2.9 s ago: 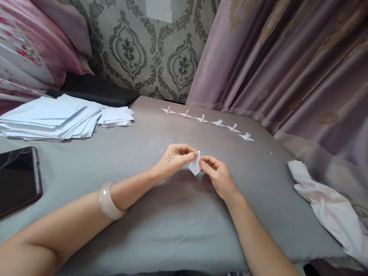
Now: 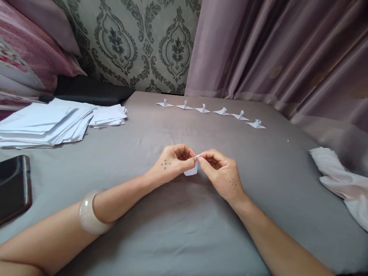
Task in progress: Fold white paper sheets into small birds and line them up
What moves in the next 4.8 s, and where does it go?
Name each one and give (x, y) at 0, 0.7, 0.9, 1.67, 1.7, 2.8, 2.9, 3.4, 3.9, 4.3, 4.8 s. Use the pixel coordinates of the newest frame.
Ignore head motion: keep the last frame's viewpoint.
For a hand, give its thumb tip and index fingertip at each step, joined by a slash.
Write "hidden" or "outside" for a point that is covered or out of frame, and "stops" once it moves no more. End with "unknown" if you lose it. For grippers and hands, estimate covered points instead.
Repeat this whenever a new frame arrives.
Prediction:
small folded white paper: (192, 167) (200, 163) (197, 157) (190, 161) (190, 162) (191, 164) (191, 164) (191, 164) (191, 160) stops
left hand: (201, 161)/(195, 161) (201, 160)/(198, 165) (197, 156)/(195, 160) (196, 149)/(191, 160) (195, 147)/(192, 160) (178, 159)/(188, 160) (178, 161)/(188, 159) (188, 163)/(188, 162) (186, 158)/(184, 161) (185, 157)/(183, 162) (186, 158)/(184, 157)
right hand: (199, 160)/(199, 161) (205, 149)/(204, 157) (201, 151)/(197, 156) (192, 164)/(192, 167) (193, 164)/(192, 167) (203, 163)/(192, 162) (204, 165)/(193, 162) (197, 162)/(193, 164) (195, 157)/(196, 162) (194, 156)/(198, 163) (195, 158)/(198, 160)

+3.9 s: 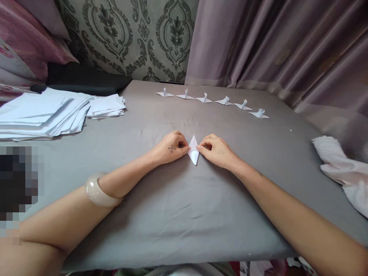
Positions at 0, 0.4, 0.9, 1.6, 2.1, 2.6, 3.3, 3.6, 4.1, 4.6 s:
small folded white paper: (194, 150) (193, 150) (193, 151) (194, 151) (197, 153) (195, 154) (206, 137) (201, 137) (198, 144) (194, 150)
left hand: (189, 148)/(187, 151) (188, 148)/(186, 152) (189, 149)/(187, 148) (179, 158)/(184, 162) (188, 146)/(187, 150) (192, 150)/(187, 153) (203, 144)/(199, 142) (200, 139)/(196, 140) (192, 143)/(195, 144) (185, 152)/(194, 149)
right hand: (198, 147)/(199, 152) (197, 146)/(200, 153) (198, 148)/(201, 150) (207, 154)/(195, 153) (208, 151)/(198, 153) (201, 153)/(198, 155) (203, 143)/(200, 142) (201, 144)/(202, 135) (208, 144)/(199, 146) (207, 153)/(194, 152)

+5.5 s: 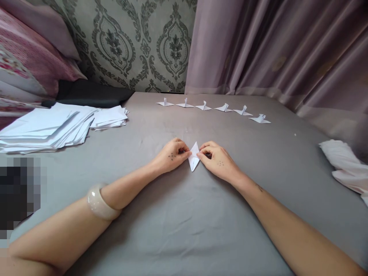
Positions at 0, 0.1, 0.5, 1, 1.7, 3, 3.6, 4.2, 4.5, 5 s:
small folded white paper: (194, 156) (194, 157) (194, 157) (194, 157) (194, 158) (194, 158) (194, 158) (195, 143) (204, 151) (198, 144)
left hand: (190, 153)/(189, 156) (191, 153)/(188, 156) (190, 154)/(188, 157) (189, 153)/(186, 157) (191, 154)/(185, 156) (181, 160)/(193, 162) (193, 154)/(188, 155) (193, 142)/(188, 144) (202, 153)/(197, 149) (195, 146)/(193, 144)
right hand: (199, 154)/(198, 160) (199, 154)/(199, 160) (198, 154)/(200, 161) (198, 155)/(201, 160) (199, 155)/(201, 157) (208, 163)/(196, 164) (208, 162)/(197, 164) (206, 143)/(204, 138) (202, 151)/(201, 149) (204, 147)/(207, 145)

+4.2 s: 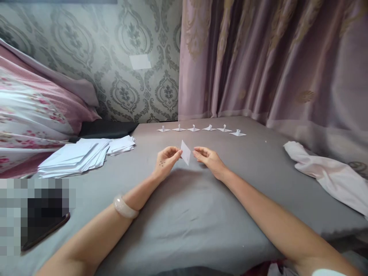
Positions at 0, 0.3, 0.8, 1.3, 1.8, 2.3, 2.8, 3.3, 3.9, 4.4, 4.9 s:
small folded white paper: (186, 153) (192, 156) (187, 153) (189, 150) (190, 155) (190, 155) (188, 157) stops
left hand: (184, 151)/(181, 155) (190, 157)/(187, 156) (185, 154)/(184, 154) (185, 154)/(188, 154) (187, 158)/(188, 155) (187, 157)/(188, 156) (187, 158)/(187, 157) stops
right hand: (193, 153)/(193, 150) (189, 156)/(190, 156) (192, 154)/(194, 154) (192, 153)/(193, 154) (194, 153)/(192, 155) (194, 153)/(192, 155) (191, 155)/(190, 157) (188, 158)/(189, 158) (189, 159)/(190, 159) stops

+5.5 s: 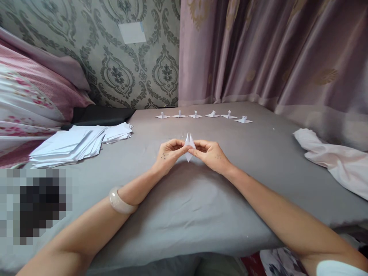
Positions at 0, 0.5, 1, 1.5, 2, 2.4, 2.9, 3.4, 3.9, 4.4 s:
left hand: (190, 148)/(187, 147) (190, 147)/(186, 141) (192, 148)/(190, 149) (193, 147)/(189, 149) (193, 148)/(195, 147) (194, 148)/(195, 147) (195, 149)/(194, 148) (196, 150)/(194, 150) stops
right hand: (188, 150)/(185, 146) (192, 147)/(189, 144) (191, 147)/(192, 144) (191, 144)/(194, 144) (192, 142)/(196, 145) (190, 147)/(191, 143) (191, 146)/(191, 146) (193, 145)/(193, 148) (197, 137)/(195, 147) (192, 142)/(193, 147)

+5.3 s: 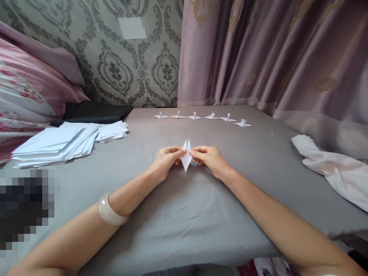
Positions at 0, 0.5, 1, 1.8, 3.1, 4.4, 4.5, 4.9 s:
left hand: (188, 150)/(188, 154) (181, 151)/(185, 152) (179, 155)/(184, 155) (183, 152)/(179, 157) (182, 153)/(179, 158) (177, 160)/(184, 161) (183, 160)/(185, 160) (189, 159)/(185, 159)
right hand: (189, 152)/(190, 155) (190, 155)/(185, 153) (190, 159)/(185, 157) (189, 153)/(190, 156) (190, 153)/(191, 156) (197, 161)/(188, 160) (198, 160)/(189, 159) (200, 154)/(193, 154)

